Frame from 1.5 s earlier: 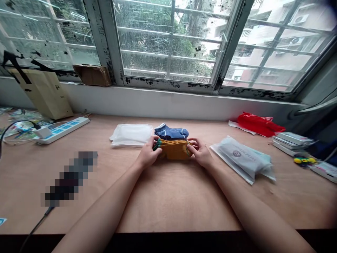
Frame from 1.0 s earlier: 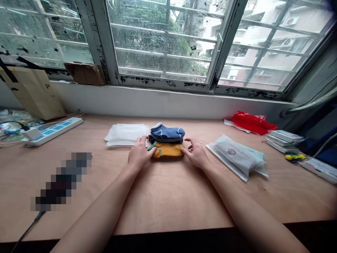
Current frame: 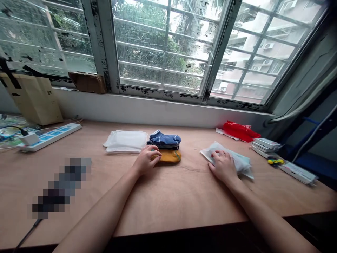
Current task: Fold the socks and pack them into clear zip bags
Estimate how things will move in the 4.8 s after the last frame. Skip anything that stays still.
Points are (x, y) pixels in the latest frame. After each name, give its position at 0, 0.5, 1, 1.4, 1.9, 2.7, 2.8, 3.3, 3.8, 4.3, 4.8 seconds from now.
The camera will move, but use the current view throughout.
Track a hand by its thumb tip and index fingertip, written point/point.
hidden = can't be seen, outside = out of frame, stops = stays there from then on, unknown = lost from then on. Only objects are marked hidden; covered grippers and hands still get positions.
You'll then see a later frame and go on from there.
dark red socks: hidden hidden (180, 169) (165, 163) (162, 163) (164, 169) (168, 165) (172, 159) (170, 163) (171, 164) (168, 164)
frosted zip bag: (225, 159) (216, 151) (180, 167) (166, 160) (164, 160) (168, 163) (171, 160) (176, 155) (174, 160) (173, 161) (169, 163)
left hand: (160, 156)/(162, 157) (161, 155)/(163, 150) (170, 163)/(169, 161) (149, 146)/(151, 151) (146, 145)/(147, 142) (164, 154)/(167, 155) (159, 150)/(162, 151) (149, 146)/(150, 148) (152, 151)/(153, 154) (154, 153)/(155, 154) (154, 154)/(157, 154)
right hand: (210, 161)/(211, 157) (221, 152)/(219, 154) (186, 157)/(185, 161) (183, 156)/(183, 155) (177, 157)/(177, 162) (178, 158)/(177, 165) (184, 153)/(181, 161) (192, 147)/(193, 157) (176, 149)/(176, 150) (173, 157)/(170, 151) (169, 162)/(169, 163)

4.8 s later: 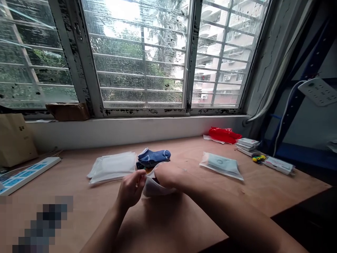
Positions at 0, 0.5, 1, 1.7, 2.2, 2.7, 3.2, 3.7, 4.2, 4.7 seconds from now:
dark red socks: (161, 185) (166, 175) (185, 147) (188, 158) (186, 160) (186, 161) (185, 161) (184, 160) (176, 194) (172, 197)
frosted zip bag: (157, 186) (170, 187) (170, 196) (174, 203) (111, 151) (114, 165) stops
left hand: (143, 177)/(147, 176) (144, 175)/(148, 174) (144, 180)/(144, 186) (153, 177)/(147, 182) (90, 154)/(85, 155) (93, 177)/(94, 174) (128, 160)/(119, 158) (123, 157)/(117, 155) (165, 175)/(163, 163) (164, 190)/(162, 186)
right hand: (161, 183)/(161, 184) (165, 173)/(169, 176) (188, 140)/(180, 141) (190, 150)/(186, 151) (188, 150)/(184, 151) (187, 150)/(184, 151) (186, 151)/(183, 151) (186, 151)/(183, 151) (169, 186)/(165, 190) (170, 197)/(167, 189)

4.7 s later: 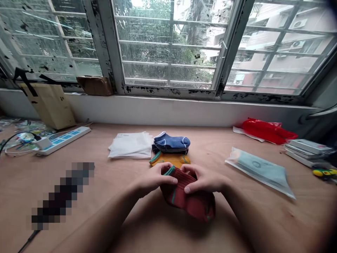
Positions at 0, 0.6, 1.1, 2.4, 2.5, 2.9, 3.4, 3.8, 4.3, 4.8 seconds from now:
dark red socks: (187, 195) (171, 167) (173, 164) (177, 168) (177, 169) (175, 165) stops
green socks with yellow trim: (261, 171) (261, 171) (261, 171) (261, 171) (261, 171) (261, 171) (261, 171) (266, 171) (258, 178) (242, 194)
frosted zip bag: (260, 171) (260, 171) (260, 171) (260, 171) (260, 171) (260, 171) (263, 171) (263, 170) (280, 174) (240, 193)
left hand: (179, 184)/(176, 176) (159, 155)/(155, 147) (158, 154)/(153, 150) (160, 171)/(169, 158) (161, 171)/(169, 158) (158, 159)/(161, 153) (156, 156)/(159, 154) (157, 157)/(159, 154) (157, 157)/(160, 153) (189, 190)/(186, 187)
right hand: (185, 193)/(181, 181) (189, 160)/(189, 153) (187, 152)/(189, 153) (185, 168)/(183, 152) (185, 170)/(181, 154) (198, 153)/(198, 148) (226, 161)/(225, 159) (228, 158)/(223, 158) (235, 149)/(231, 148) (182, 187)/(172, 190)

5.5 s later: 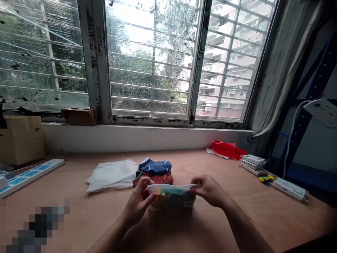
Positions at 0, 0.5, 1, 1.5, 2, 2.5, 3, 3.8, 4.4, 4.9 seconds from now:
green socks with yellow trim: (173, 198) (163, 195) (167, 193) (169, 192) (173, 192) (163, 192) (175, 194) (168, 187) (148, 195) (145, 199)
frosted zip bag: (172, 197) (163, 195) (164, 193) (164, 191) (164, 193) (151, 197) (163, 197) (163, 189) (155, 194) (154, 195)
left hand: (156, 191)/(153, 186) (147, 184)/(149, 186) (146, 183)/(147, 187) (144, 181)/(146, 186) (145, 183)/(145, 179) (176, 184)/(176, 187) (157, 183)/(158, 186) (138, 181)/(139, 181) (139, 186)/(143, 185) (141, 188)/(145, 186)
right hand: (193, 191)/(193, 193) (176, 187)/(183, 190) (179, 189)/(185, 193) (179, 183)/(181, 187) (178, 182)/(183, 189) (172, 187)/(174, 195) (176, 184)/(184, 193) (182, 179)/(180, 174) (168, 181)/(168, 186) (167, 189)/(159, 178)

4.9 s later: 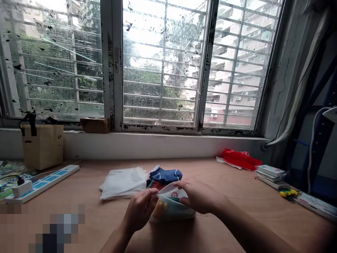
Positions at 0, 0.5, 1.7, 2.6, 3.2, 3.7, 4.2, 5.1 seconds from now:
green socks with yellow trim: (172, 208) (172, 207) (210, 175) (204, 182) (192, 212) (190, 239) (178, 228) (164, 188)
frosted zip bag: (172, 205) (170, 210) (176, 204) (121, 178) (122, 181) stops
left hand: (155, 197)/(159, 195) (155, 198)/(160, 196) (155, 193)/(156, 195) (107, 188)/(107, 184) (134, 180)/(130, 172) (179, 229)/(178, 208) (163, 211)/(167, 199) (140, 182)/(140, 186)
right hand: (182, 199)/(172, 187) (172, 205)/(176, 208) (215, 168)/(209, 165) (207, 173)/(203, 171) (187, 198)/(182, 198) (182, 232)/(181, 219) (199, 251)/(180, 229) (192, 182)/(194, 186)

